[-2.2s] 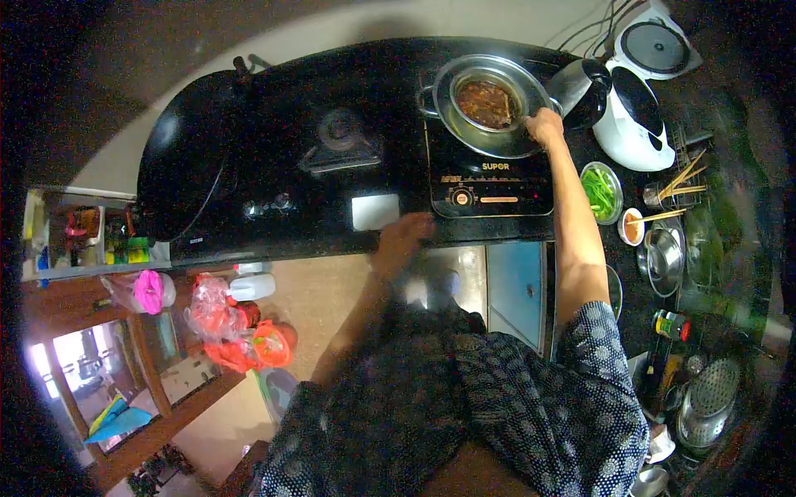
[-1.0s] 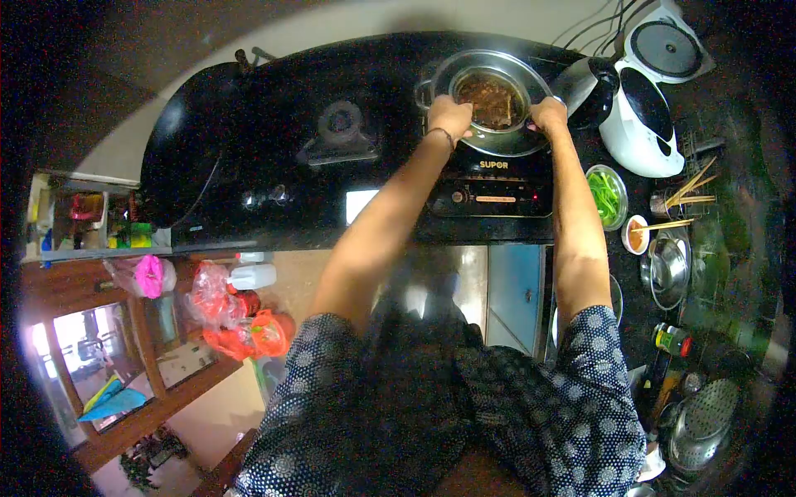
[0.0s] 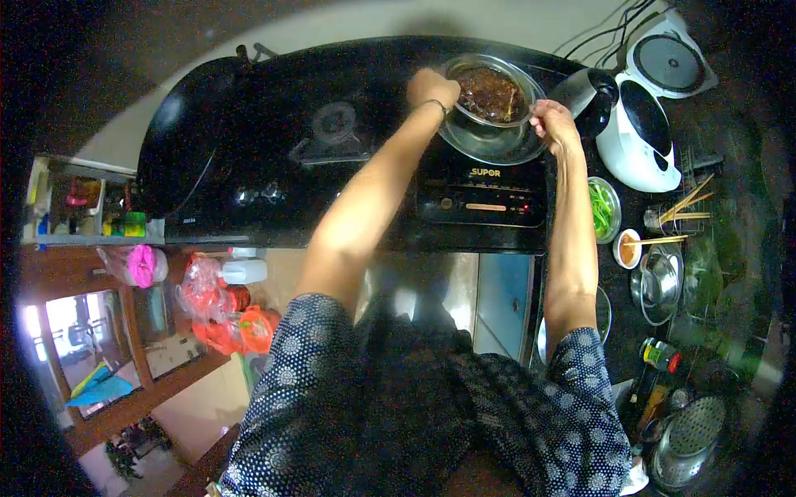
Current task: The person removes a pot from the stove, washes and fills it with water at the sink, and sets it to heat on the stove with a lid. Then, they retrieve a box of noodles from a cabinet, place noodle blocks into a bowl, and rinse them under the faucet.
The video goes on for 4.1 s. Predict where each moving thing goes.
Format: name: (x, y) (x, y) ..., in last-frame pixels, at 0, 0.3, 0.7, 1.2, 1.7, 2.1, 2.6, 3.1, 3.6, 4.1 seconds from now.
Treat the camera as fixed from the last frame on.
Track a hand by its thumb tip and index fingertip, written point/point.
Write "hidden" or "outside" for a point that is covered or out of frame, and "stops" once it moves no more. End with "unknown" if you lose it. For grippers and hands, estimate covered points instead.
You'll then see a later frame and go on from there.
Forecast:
steel bowl of brown stew: (490, 92) (470, 99) (378, 175) (344, 199) stops
two-handled steel pot: (493, 117) (493, 117) (493, 117) (493, 117) (493, 117) (488, 112) (490, 152) (505, 299) (538, 426) (545, 461)
left hand: (448, 84)/(439, 86) (420, 103)/(418, 107) (324, 187)/(331, 196) (303, 216)/(307, 221) (315, 170)/(300, 163) (410, 95)/(412, 104) (420, 119)/(420, 128) (445, 240)/(450, 242) (526, 384)/(527, 386) (551, 424)/(550, 423)
right hand: (533, 107)/(532, 105) (521, 115)/(520, 113) (423, 181)/(426, 179) (381, 204)/(383, 199) (503, 162)/(503, 158) (562, 118)/(556, 125) (562, 179)/(561, 178) (561, 345)/(558, 340) (553, 456)/(551, 453) (559, 486)/(559, 482)

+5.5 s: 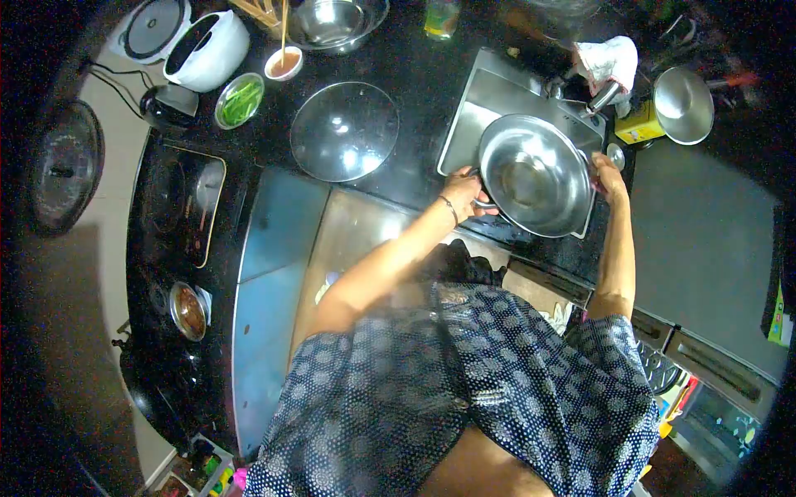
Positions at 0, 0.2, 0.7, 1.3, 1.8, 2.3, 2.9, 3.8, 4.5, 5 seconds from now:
two-handled steel pot: (535, 175) (530, 157) (524, 140) (546, 147) (516, 142) (507, 126) (525, 110) (356, 131) (150, 208) (157, 194)
left hand: (484, 191)/(488, 173) (473, 179)/(479, 160) (473, 157)/(476, 144) (493, 161)/(498, 143) (463, 158)/(465, 143) (455, 147)/(455, 136) (472, 133)/(481, 123) (329, 193)/(322, 182) (156, 248)/(156, 244) (161, 231)/(161, 227)
right hand: (594, 153)/(590, 153) (584, 120)/(592, 113) (576, 117)/(577, 108) (599, 133)/(595, 133) (569, 126)/(565, 136) (581, 97)/(577, 95) (572, 103)/(563, 104) (505, 113)/(496, 111) (360, 182)/(361, 180) (331, 216)/(334, 212)

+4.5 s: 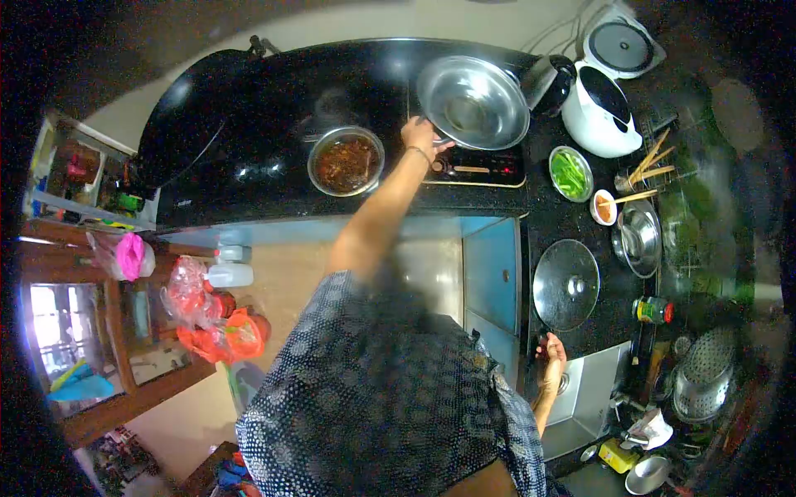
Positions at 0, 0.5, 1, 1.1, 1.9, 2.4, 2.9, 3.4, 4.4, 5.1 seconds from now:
steel bowl of brown stew: (346, 162) (346, 162) (346, 162) (346, 162) (344, 168) (308, 180) (205, 143) (178, 114) (209, 121) (203, 123)
left hand: (429, 118)/(433, 116) (430, 106)/(432, 104) (351, 161)/(344, 150) (312, 183)/(303, 172) (316, 183)/(310, 174) (272, 196)/(271, 183) (176, 165)/(181, 151) (164, 133)/(165, 134) (205, 147)/(197, 150) (175, 137)/(173, 134)
right hand: (553, 339)/(549, 334) (519, 323)/(517, 319) (465, 258)/(464, 256) (452, 248)/(451, 244) (402, 236)/(400, 235) (338, 177)/(339, 178) (270, 162)/(269, 164) (331, 228)/(333, 232) (349, 245)/(350, 246) (361, 276)/(360, 284)

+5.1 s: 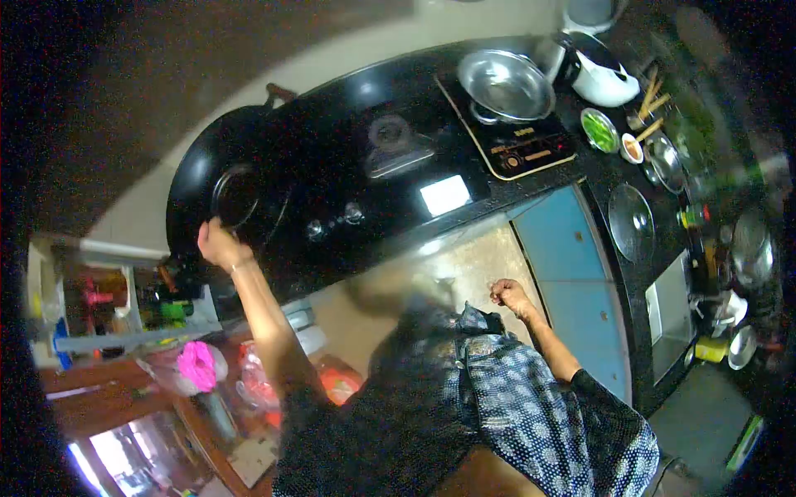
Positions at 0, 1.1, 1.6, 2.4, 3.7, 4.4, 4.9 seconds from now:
plain steel mixing bowl: (665, 162) (665, 162) (665, 162) (668, 160) (659, 281) (674, 311) (675, 317)
chrome faucet lever: hidden hidden hidden hidden (723, 308) (694, 322) (706, 324)
left hand: (226, 216)/(220, 215) (483, 107)/(483, 118) (472, 104)/(470, 112) (475, 178)/(482, 184) (661, 272)/(661, 265) (678, 305)/(684, 299) (681, 311)/(686, 306)
right hand: (492, 283)/(493, 291) (571, 345)/(568, 346) (614, 294)/(611, 296) (683, 162)/(687, 163) (685, 306)/(686, 303) (695, 313)/(691, 313) (703, 316)/(701, 314)

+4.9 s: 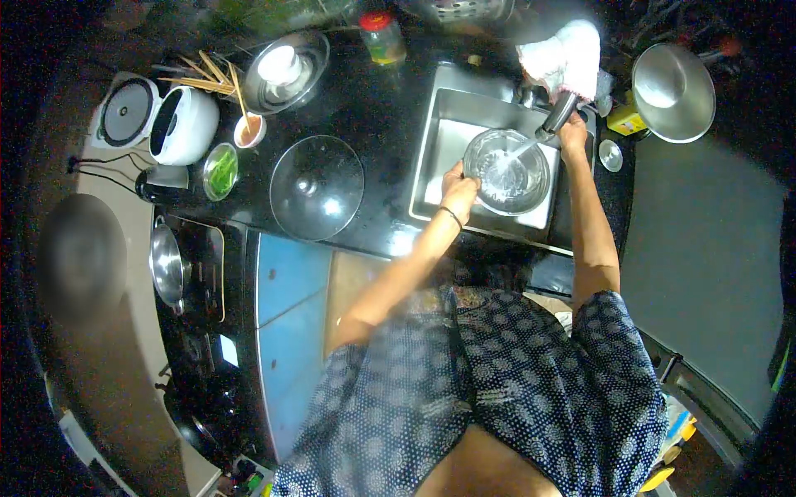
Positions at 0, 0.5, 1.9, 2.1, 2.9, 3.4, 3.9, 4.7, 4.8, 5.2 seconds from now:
plain steel mixing bowl: (506, 171) (508, 175) (506, 180) (506, 181) (504, 184) (504, 188) (451, 200) (171, 272) (162, 275) (165, 278)
left hand: (478, 182)/(482, 163) (480, 186)/(482, 164) (479, 191)/(482, 168) (478, 192)/(481, 169) (477, 194)/(479, 170) (474, 197)/(478, 174) (418, 219)/(418, 195) (170, 307)/(161, 297) (165, 307)/(158, 298) (157, 301)/(158, 298)
right hand: (559, 109)/(553, 109) (557, 111)/(552, 109) (555, 110)/(550, 119) (555, 110)/(549, 120) (556, 109)/(549, 118) (561, 101)/(558, 113) (554, 132)/(548, 145) (499, 172)/(493, 185) (491, 179)/(485, 193) (475, 197)/(472, 208)

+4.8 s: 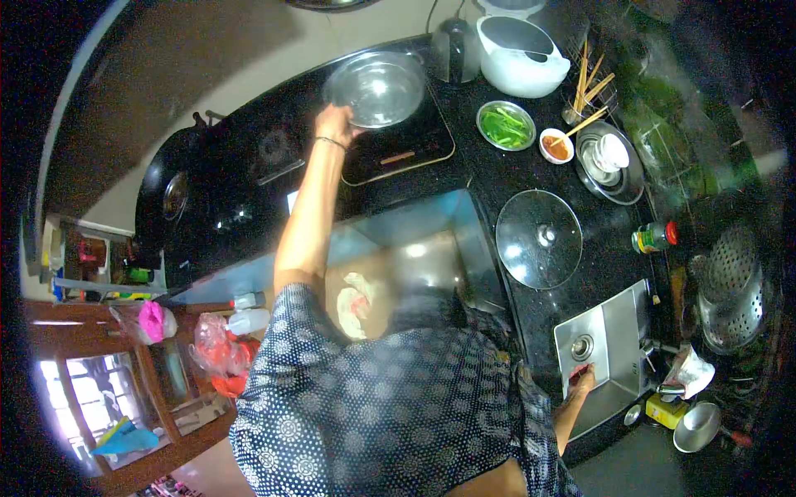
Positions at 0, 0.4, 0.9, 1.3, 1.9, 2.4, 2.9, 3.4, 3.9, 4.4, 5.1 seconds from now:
plain steel mixing bowl: (378, 91) (352, 86) (356, 83) (363, 74) (545, 211) (628, 374) (631, 383) (629, 386) stops
left hand: (353, 111)/(354, 96) (330, 89)/(331, 87) (331, 86)/(331, 83) (340, 69)/(348, 44) (513, 221)/(516, 211) (619, 362)/(626, 356) (621, 372)/(631, 368) (620, 375)/(629, 370) stops
right hand: (595, 362)/(585, 365) (588, 365)/(580, 367) (586, 373)/(579, 373) (588, 367)/(582, 368) (631, 379)/(627, 379) (652, 369)/(649, 367) stops

